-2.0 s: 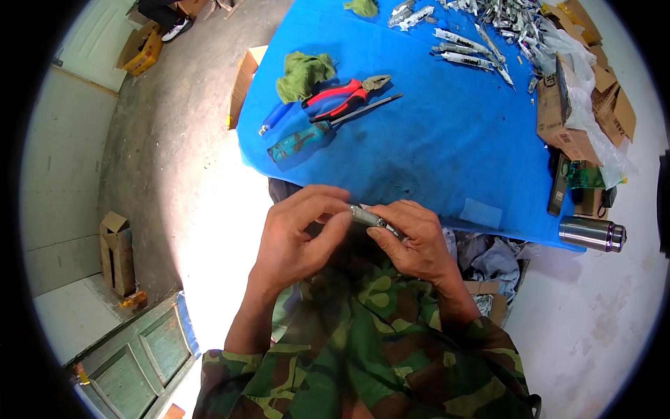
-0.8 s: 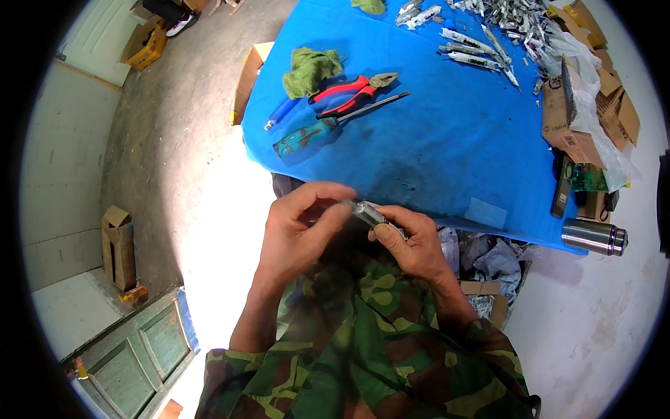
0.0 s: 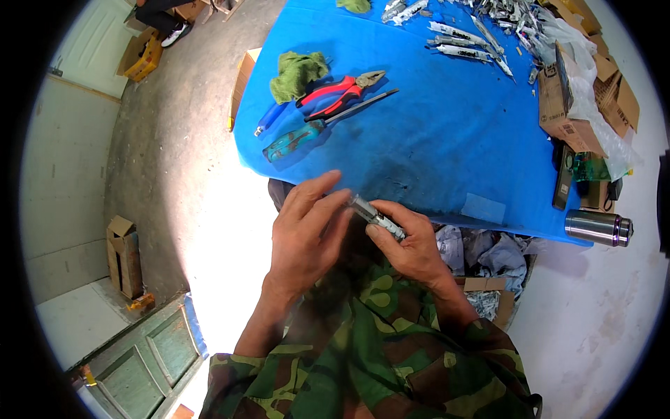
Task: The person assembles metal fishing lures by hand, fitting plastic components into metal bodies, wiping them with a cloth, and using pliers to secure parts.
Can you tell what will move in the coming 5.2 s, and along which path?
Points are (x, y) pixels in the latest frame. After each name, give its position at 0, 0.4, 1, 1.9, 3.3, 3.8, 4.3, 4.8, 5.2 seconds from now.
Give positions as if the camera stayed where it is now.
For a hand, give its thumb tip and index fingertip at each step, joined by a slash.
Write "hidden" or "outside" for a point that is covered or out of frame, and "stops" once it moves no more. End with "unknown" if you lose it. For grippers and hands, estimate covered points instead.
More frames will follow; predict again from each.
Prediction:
silver metal latch-like assembly: (378, 218) (380, 214) (410, 177) (413, 184) (398, 203) stops
teal-handled screwdriver: (322, 125) (322, 125) (324, 124) (319, 211) (332, 237) (339, 230) (340, 231) (330, 229) (317, 226)
left hand: (346, 213)/(345, 194) (342, 211)/(345, 186) (299, 155)/(293, 131) (294, 245)/(284, 219) (296, 268)/(299, 238) (287, 266)/(300, 231) (288, 269)/(305, 235) (287, 259)/(292, 231) (286, 243)/(281, 229)
right hand: (371, 230)/(369, 206) (375, 225)/(375, 203) (412, 187)/(416, 169) (414, 195)/(418, 180) (402, 213)/(390, 224) (398, 211)/(384, 222) (396, 212)/(390, 231) (399, 211)/(392, 232) (397, 211)/(396, 232)

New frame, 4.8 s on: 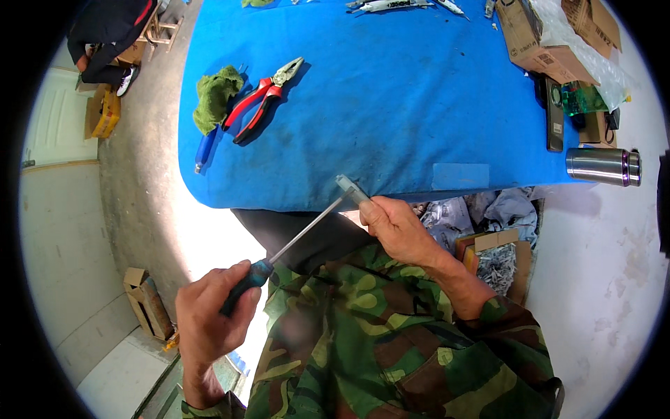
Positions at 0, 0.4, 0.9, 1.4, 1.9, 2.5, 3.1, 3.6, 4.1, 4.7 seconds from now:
teal-handled screwdriver: (276, 257) (269, 251) (279, 260) (281, 263) (282, 265) (286, 266) (280, 263) (281, 264) (283, 269) (282, 272)
left hand: (252, 290)/(245, 264) (247, 275)/(244, 260) (258, 295)/(249, 272) (263, 298)/(256, 274) (260, 302)/(270, 269) (273, 303)/(268, 272) (263, 296)/(258, 265) (266, 300)/(264, 269) (266, 305)/(272, 272) (267, 309)/(267, 274)
right hand: (363, 204)/(366, 226) (360, 206)/(370, 224) (359, 204)/(366, 219) (358, 206)/(364, 220) (357, 210)/(367, 215) (355, 207)/(366, 210) (354, 208)/(355, 224) (351, 211)/(358, 214) (349, 214)/(361, 213) (346, 214)/(364, 214)

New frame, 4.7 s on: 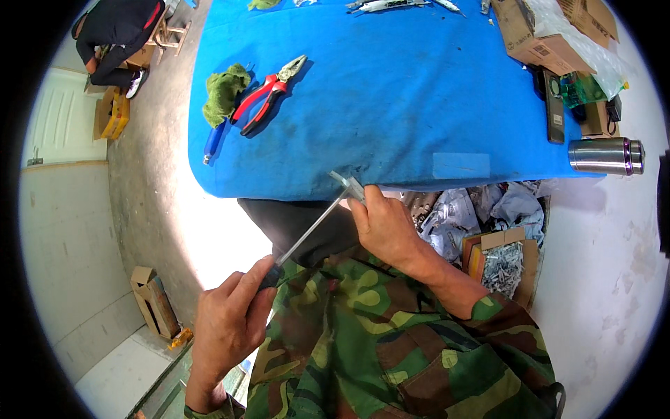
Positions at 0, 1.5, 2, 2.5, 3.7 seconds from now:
left hand: (268, 295)/(269, 258) (272, 276)/(274, 257) (269, 280)/(268, 254) (271, 274)/(271, 251) (264, 276)/(265, 249)

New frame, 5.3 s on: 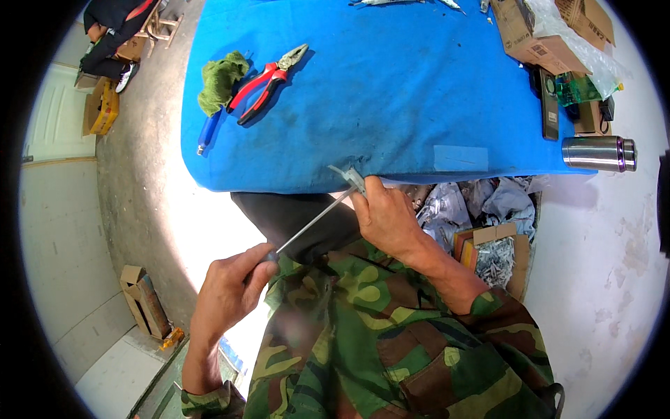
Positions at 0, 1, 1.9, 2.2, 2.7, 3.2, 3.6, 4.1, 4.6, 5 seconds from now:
silver metal latch-like assembly: (357, 182) (358, 183) (359, 190) (367, 185) (405, 176) (386, 176) (380, 175) (377, 177) (374, 183) (370, 185)
teal-handled screwdriver: (284, 245) (286, 235) (294, 236) (298, 240) (295, 252) (321, 264) (320, 260) (321, 257) (316, 261) (313, 263)
left hand: (274, 266)/(271, 250) (276, 249)/(274, 238) (287, 244)/(285, 237) (287, 247)/(288, 242) (291, 272)/(289, 260) (319, 293)/(308, 272) (318, 286)/(308, 265) (319, 282)/(310, 262) (314, 289)/(305, 268) (312, 291)/(299, 266)
right hand: (354, 197)/(369, 197) (352, 198)/(367, 195) (353, 207)/(358, 221) (363, 196)/(356, 201) (411, 170)/(400, 158) (401, 174)/(405, 163) (392, 176)/(401, 163) (386, 185)/(397, 172) (380, 194)/(392, 186) (377, 199)/(381, 184)

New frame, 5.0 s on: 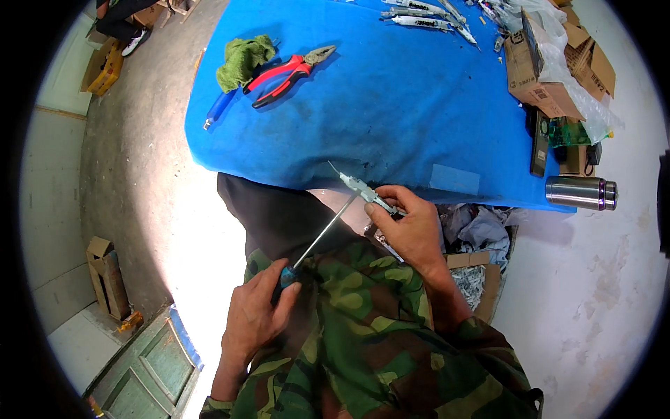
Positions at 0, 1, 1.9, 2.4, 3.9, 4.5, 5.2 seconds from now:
silver metal latch-like assembly: (366, 192) (362, 186) (362, 185) (361, 185) (363, 183) (379, 179) (355, 197)
teal-handled screwdriver: (300, 260) (302, 255) (300, 252) (299, 248) (293, 222) (266, 229) (303, 120)
left hand: (295, 288)/(285, 261) (297, 282)/(292, 261) (297, 280)/(291, 261) (298, 275)/(288, 251) (277, 251)/(279, 227) (254, 258)/(246, 235) (304, 136)/(294, 111)
right hand: (372, 205)/(377, 193) (367, 204)/(376, 204) (363, 203)/(375, 207) (365, 203)/(377, 206) (368, 204)/(380, 199) (374, 198)/(378, 193) (349, 215)/(364, 196)

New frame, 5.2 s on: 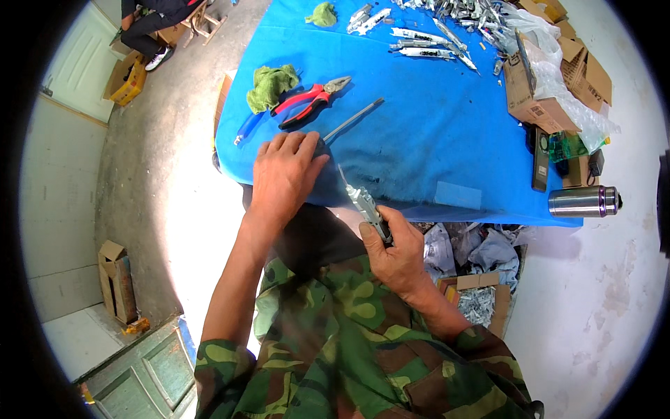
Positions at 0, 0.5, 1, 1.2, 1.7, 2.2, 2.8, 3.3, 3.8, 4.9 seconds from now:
silver metal latch-like assembly: (367, 208) (345, 215) (349, 211) (346, 212) (346, 220) (362, 215) (361, 218) (356, 220) (354, 216) (354, 222)
left hand: (323, 155)/(315, 133) (322, 176)/(332, 202) (325, 182)/(338, 204) (322, 184)/(338, 204) (298, 183)/(319, 193) (341, 235)/(324, 216) (350, 240)/(350, 227) (344, 241)/(344, 222) (346, 236)/(343, 220) (340, 241)/(338, 232)
right hand: (361, 225)/(375, 208) (339, 228)/(351, 211) (351, 223)/(357, 213) (346, 226)/(353, 211) (354, 238)/(361, 213) (378, 213)/(378, 205) (355, 233)/(357, 218) (354, 239)/(354, 220) (355, 229)/(350, 219) (352, 229)/(349, 217)

